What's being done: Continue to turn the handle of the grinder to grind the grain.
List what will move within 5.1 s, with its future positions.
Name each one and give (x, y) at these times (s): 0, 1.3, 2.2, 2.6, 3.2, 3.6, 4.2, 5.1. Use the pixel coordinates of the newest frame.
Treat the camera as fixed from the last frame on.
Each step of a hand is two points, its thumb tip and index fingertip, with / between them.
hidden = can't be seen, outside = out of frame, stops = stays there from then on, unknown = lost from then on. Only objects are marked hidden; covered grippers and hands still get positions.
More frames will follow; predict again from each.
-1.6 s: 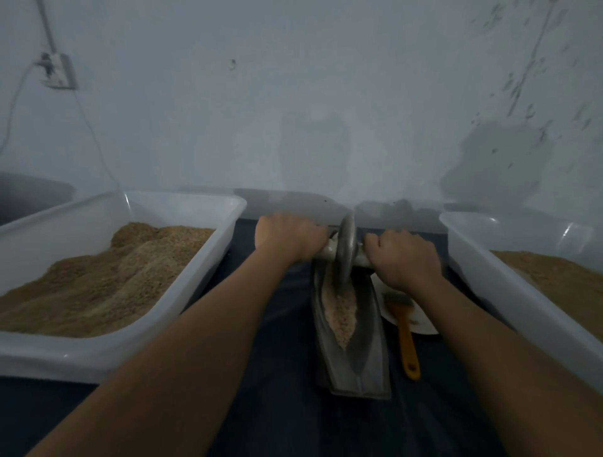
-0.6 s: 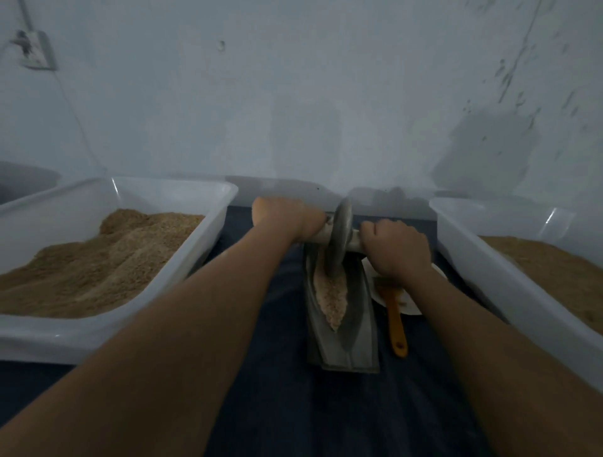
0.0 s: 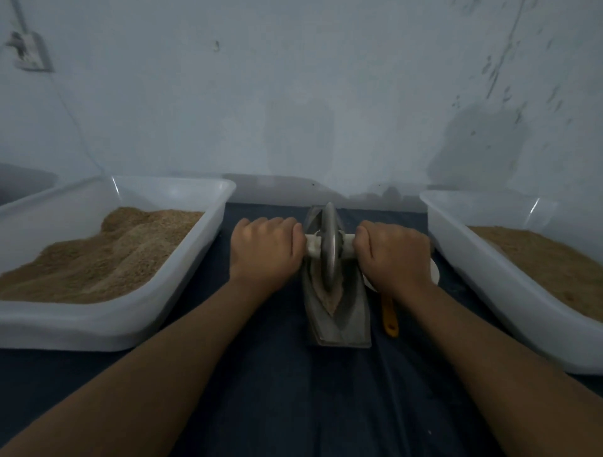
metal grinding wheel with axle handles: (330, 246) (334, 226) (330, 225) (325, 244) (328, 224) (329, 247) (321, 221) (329, 229)
left hand: (288, 227)/(284, 248) (298, 206)/(292, 227) (286, 212)/(283, 224) (287, 228)/(281, 246) (284, 213)/(283, 226) (288, 227)/(282, 248) (287, 212)/(281, 220) (290, 210)/(290, 221)
right hand: (369, 226)/(374, 250) (366, 216)/(373, 232) (365, 216)/(370, 227) (367, 223)/(373, 246) (354, 205)/(363, 224) (371, 229)/(378, 255) (353, 198)/(363, 219) (365, 212)/(369, 230)

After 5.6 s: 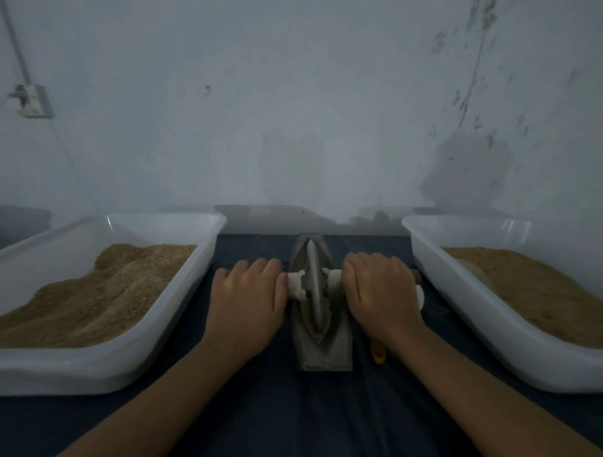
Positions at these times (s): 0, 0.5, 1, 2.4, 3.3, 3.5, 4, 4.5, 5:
metal grinding wheel with axle handles: (316, 285) (311, 259) (319, 286) (319, 264) (318, 273) (310, 258) (316, 289) (317, 259) (313, 288)
left hand: (277, 268)/(271, 286) (281, 245)/(273, 255) (283, 269)/(273, 286) (288, 243)/(274, 262) (284, 257)/(272, 277) (282, 239)/(270, 257) (279, 274)/(271, 291) (286, 241)/(271, 258) (275, 277)/(268, 293)
right hand: (353, 260)/(357, 281) (338, 237)/(346, 251) (356, 265)/(362, 287) (347, 245)/(356, 267) (351, 255)/(357, 277) (339, 235)/(348, 253) (353, 266)/(361, 288) (345, 240)/(356, 262) (351, 267)/(358, 287)

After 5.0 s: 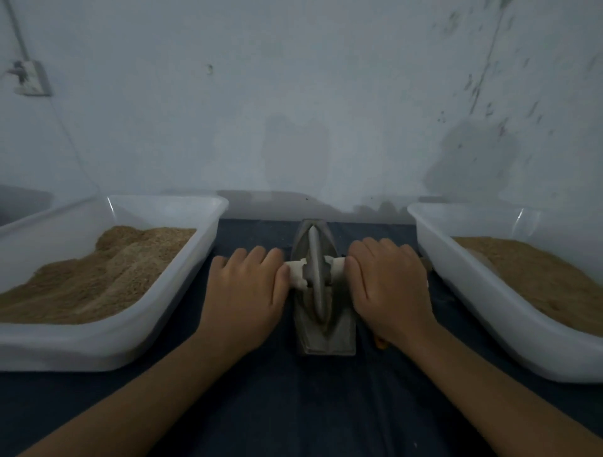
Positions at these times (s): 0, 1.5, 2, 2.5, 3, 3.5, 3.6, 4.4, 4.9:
metal grinding wheel with axle handles: (317, 272) (322, 243) (320, 270) (317, 245) (321, 274) (321, 245) (322, 252) (319, 245) (318, 272)
left hand: (277, 260)/(270, 276) (290, 219)/(283, 234) (280, 253)/(273, 272) (287, 230)/(281, 236) (285, 264)/(276, 275) (292, 233)/(283, 238) (290, 237)/(278, 251) (288, 231)/(278, 240) (282, 264)/(270, 276)
right hand: (356, 252)/(362, 272) (352, 226)/(361, 248) (356, 252)/(363, 272) (345, 225)/(357, 245) (356, 259)/(364, 277) (346, 231)/(356, 247) (350, 239)/(360, 255) (344, 227)/(356, 244) (353, 250)/(361, 270)

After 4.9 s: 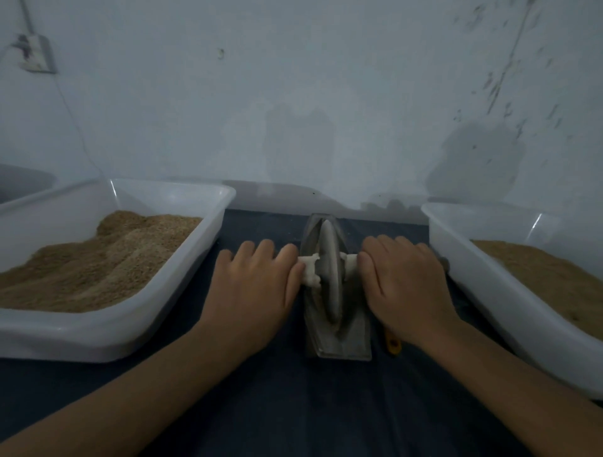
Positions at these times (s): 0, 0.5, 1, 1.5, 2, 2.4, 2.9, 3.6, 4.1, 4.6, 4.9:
metal grinding wheel with axle handles: (331, 269) (326, 243) (328, 266) (332, 247) (328, 259) (324, 244) (329, 260) (329, 268) (330, 236) (329, 268) (328, 250)
left hand: (293, 258)/(279, 270) (289, 228)/(281, 238) (294, 251)/(282, 267) (290, 236)/(288, 243) (296, 245)/(284, 260) (292, 233)/(283, 243) (296, 244)/(284, 258) (291, 259)/(279, 267) (306, 211)/(287, 230) (291, 257)/(280, 271) (292, 236)/(283, 250)
right hand: (368, 248)/(376, 270) (353, 220)/(367, 246) (366, 245)/(372, 267) (359, 228)/(369, 253) (362, 239)/(371, 263) (353, 223)/(361, 241) (365, 242)/(372, 265) (371, 252)/(376, 272) (354, 220)/(364, 239) (367, 247)/(372, 269) (362, 235)/(370, 254)

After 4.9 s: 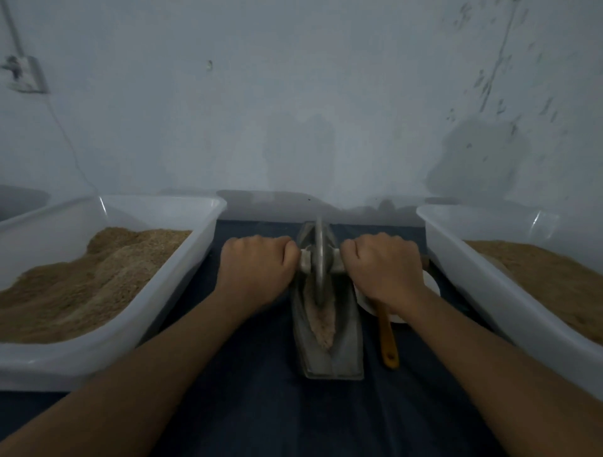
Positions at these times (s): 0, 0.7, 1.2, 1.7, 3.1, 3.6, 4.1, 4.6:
metal grinding wheel with axle handles: (320, 260) (322, 281) (322, 250) (327, 284) (324, 267) (324, 261) (325, 270) (318, 258)
left hand: (283, 246)/(274, 261) (281, 267)/(271, 283) (286, 238)/(279, 247) (287, 272)/(274, 283) (289, 248)/(276, 265) (285, 246)/(279, 258) (291, 249)/(278, 266) (276, 249)/(271, 263)
right hand: (354, 243)/(364, 261) (363, 261)/(372, 286) (348, 227)/(361, 255) (371, 265)/(367, 288) (362, 248)/(366, 275) (358, 244)/(367, 271) (362, 250)/(369, 276) (354, 238)/(362, 264)

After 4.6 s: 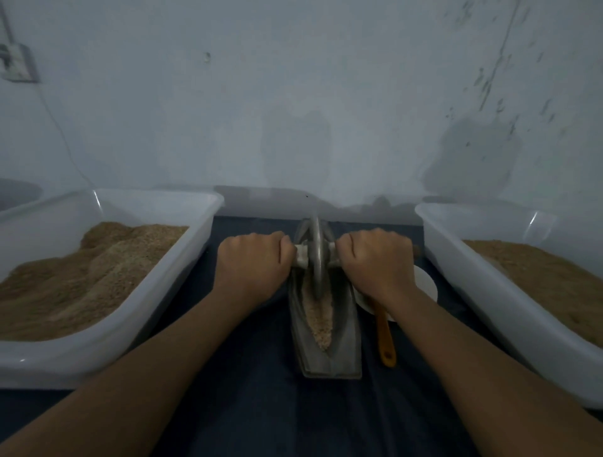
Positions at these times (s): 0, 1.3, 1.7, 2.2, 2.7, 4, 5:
metal grinding wheel with axle handles: (317, 255) (320, 271) (325, 268) (314, 254) (318, 268) (318, 251) (319, 261)
left hand: (274, 246)/(269, 260) (281, 255)/(270, 273) (288, 249)/(274, 267) (273, 252)/(270, 257) (282, 250)/(273, 267) (276, 241)/(271, 253) (284, 242)/(273, 259)
right hand: (352, 236)/(361, 263) (359, 248)/(364, 273) (361, 250)/(367, 276) (348, 231)/(357, 254) (357, 247)/(366, 274) (346, 228)/(358, 251) (357, 244)/(366, 271)

